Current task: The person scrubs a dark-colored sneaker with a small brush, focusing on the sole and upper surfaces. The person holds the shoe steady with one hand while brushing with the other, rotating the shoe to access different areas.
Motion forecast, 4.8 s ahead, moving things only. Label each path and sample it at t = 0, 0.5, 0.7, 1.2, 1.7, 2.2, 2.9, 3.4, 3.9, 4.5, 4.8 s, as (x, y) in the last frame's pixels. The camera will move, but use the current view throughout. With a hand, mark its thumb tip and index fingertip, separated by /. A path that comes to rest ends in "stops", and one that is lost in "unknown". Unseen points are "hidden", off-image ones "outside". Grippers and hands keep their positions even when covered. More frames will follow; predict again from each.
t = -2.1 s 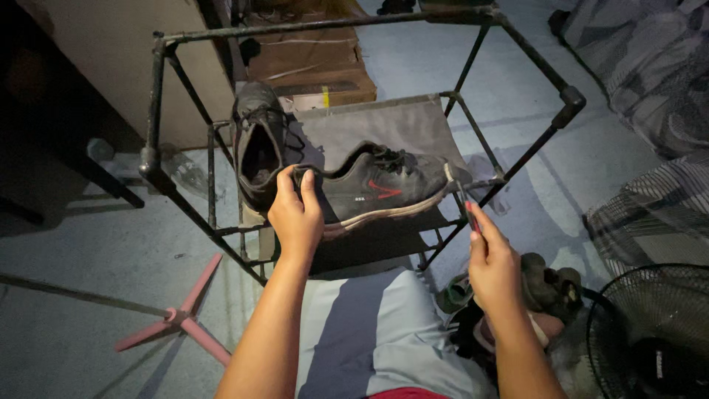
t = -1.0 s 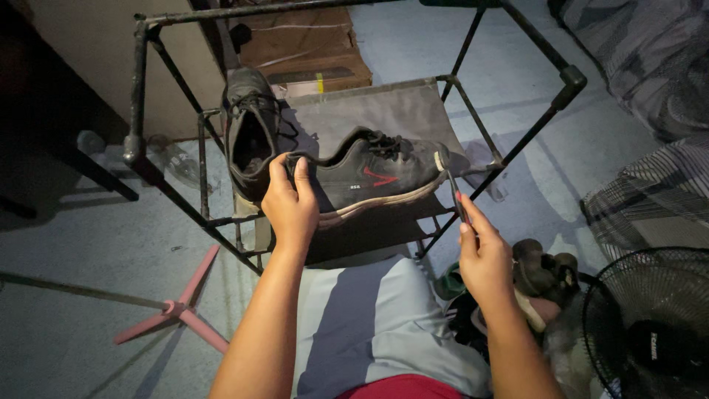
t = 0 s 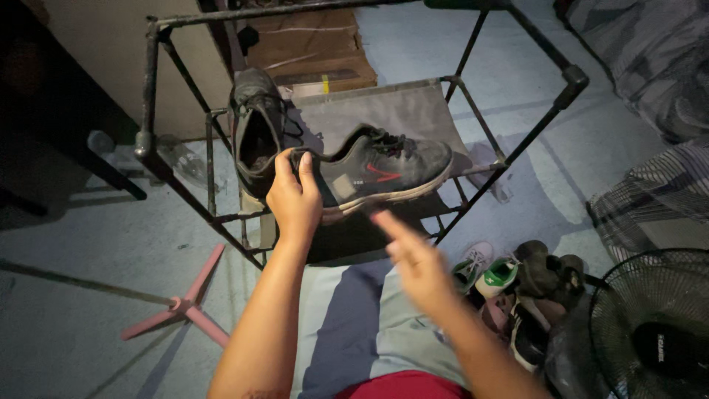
toothbrush with red and black handle: (371, 211) (466, 189) (463, 192) (374, 216) (466, 181) (426, 189) (453, 178) (455, 178) (345, 214) (462, 181) (455, 182)
right hand: (395, 243)/(387, 211) (473, 222)/(474, 193) (471, 225)/(472, 196) (394, 257)/(388, 223) (470, 215)/(471, 186) (435, 227)/(433, 197) (461, 211)/(459, 182) (466, 209)/(464, 184) (375, 245)/(366, 215) (473, 211)/(472, 186) (465, 214)/(464, 187)

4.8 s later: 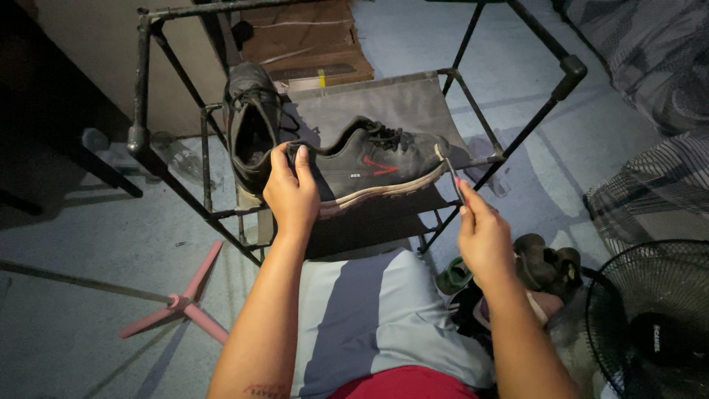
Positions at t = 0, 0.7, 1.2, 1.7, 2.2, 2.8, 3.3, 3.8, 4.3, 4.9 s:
toothbrush with red and black handle: (454, 176) (345, 208) (467, 173) (448, 168) (360, 207) (442, 188) (359, 202) (461, 191) (446, 197) (432, 180)
right hand: (464, 208)/(463, 181) (380, 238)/(368, 207) (479, 199)/(479, 176) (463, 198)/(457, 172) (392, 238)/(384, 206) (451, 222)/(453, 194) (378, 239)/(372, 209) (462, 222)/(465, 194) (449, 229)/(452, 200) (442, 217)/(440, 187)

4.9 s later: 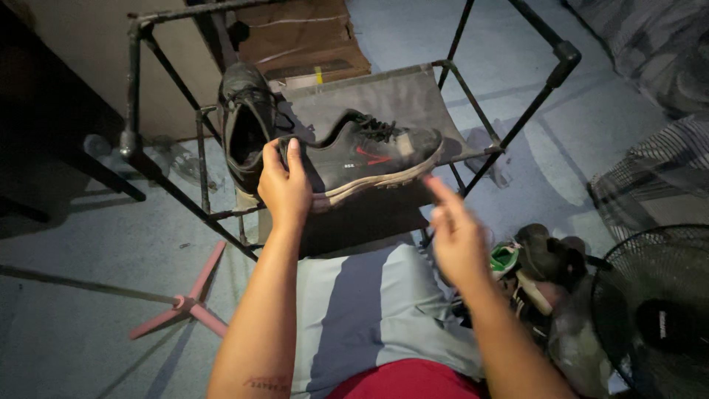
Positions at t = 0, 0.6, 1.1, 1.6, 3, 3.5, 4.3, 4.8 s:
dark gray sneaker with red logo: (362, 158) (363, 158) (363, 159) (364, 157) (356, 164) (354, 179) stops
toothbrush with red and black handle: (424, 174) (443, 177) (349, 205) (457, 169) (421, 192) (384, 198) (358, 224) (399, 176)
left hand: (293, 142)/(286, 144) (293, 142)/(287, 146) (295, 142)/(288, 145) (296, 141)/(289, 144) (329, 221)/(330, 220) (327, 239)/(331, 237) (326, 244)/(326, 241) (322, 243)/(328, 238)
right hand: (435, 210)/(432, 180) (451, 209)/(450, 181) (379, 233)/(368, 203) (468, 200)/(467, 174) (444, 228)/(431, 197) (427, 221)/(398, 195) (403, 248)/(379, 222) (433, 203)/(413, 178)

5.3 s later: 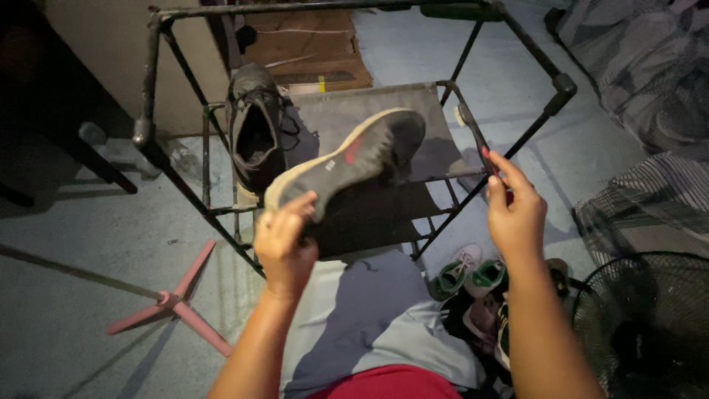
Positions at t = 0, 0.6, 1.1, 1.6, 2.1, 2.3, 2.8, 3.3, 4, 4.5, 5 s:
dark gray sneaker with red logo: (348, 164) (370, 160) (363, 152) (365, 160) stops
toothbrush with red and black handle: (481, 144) (433, 196) (428, 185) (420, 191) (402, 232) (411, 207) (410, 195) (416, 193) (398, 216) (374, 169) (427, 187)
left hand: (299, 230)/(308, 214) (343, 92)/(346, 70) (402, 209)/(347, 182) (393, 239)/(333, 191) (390, 249)/(326, 192) (389, 241)/(324, 189) (379, 236)/(329, 187) (379, 239)/(328, 189) (377, 242)/(328, 188) (379, 239)/(327, 187) (380, 233)/(328, 185)
right hand: (491, 180)/(493, 154) (448, 228)/(447, 204) (452, 211)/(442, 188) (447, 208)/(437, 189) (432, 241)/(412, 224) (438, 223)/(423, 205) (436, 214)/(423, 194) (444, 211)/(430, 190) (429, 230)/(410, 214) (409, 180)/(387, 169) (450, 205)/(436, 186)

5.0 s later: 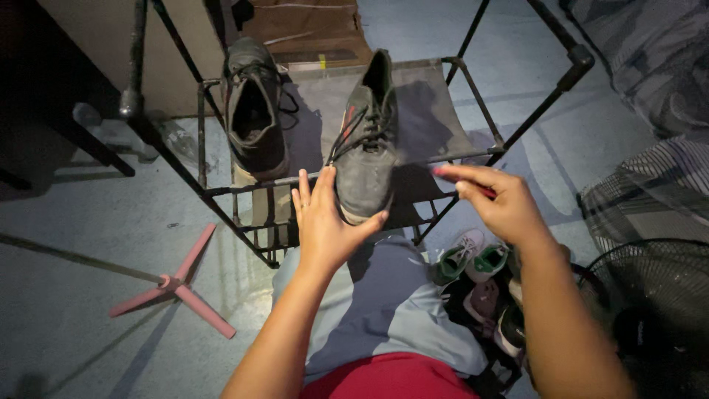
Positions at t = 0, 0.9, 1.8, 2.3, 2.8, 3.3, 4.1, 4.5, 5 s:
toothbrush with red and black handle: (432, 170) (408, 225) (402, 224) (399, 187) (380, 85) (362, 153) (395, 200) (410, 174) (445, 161)
right hand: (456, 189)/(442, 169) (433, 236)/(421, 219) (420, 243)/(411, 223) (433, 199)/(414, 180) (413, 105)/(392, 89) (396, 165)/(377, 152) (433, 207)/(407, 190) (439, 190)/(422, 172) (468, 184)/(457, 162)

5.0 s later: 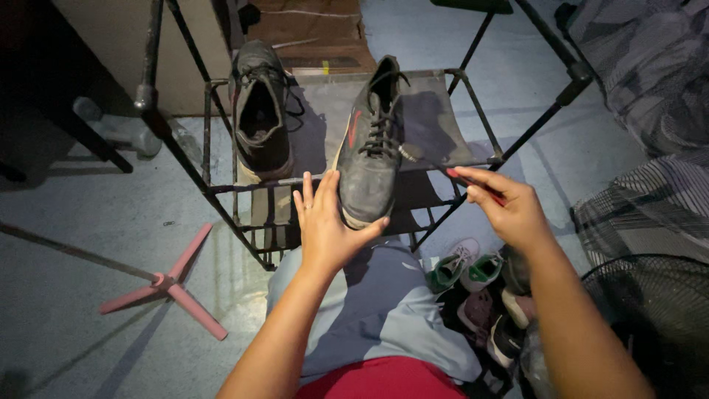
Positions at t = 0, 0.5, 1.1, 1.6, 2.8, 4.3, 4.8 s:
toothbrush with red and black handle: (446, 170) (430, 183) (419, 174) (404, 193) (376, 177) (412, 242) (395, 227)
right hand: (469, 193)/(458, 172) (448, 205)/(438, 187) (446, 191)/(432, 172) (435, 204)/(415, 188) (412, 183)/(388, 175) (440, 255)/(423, 239) (427, 243)/(409, 224)

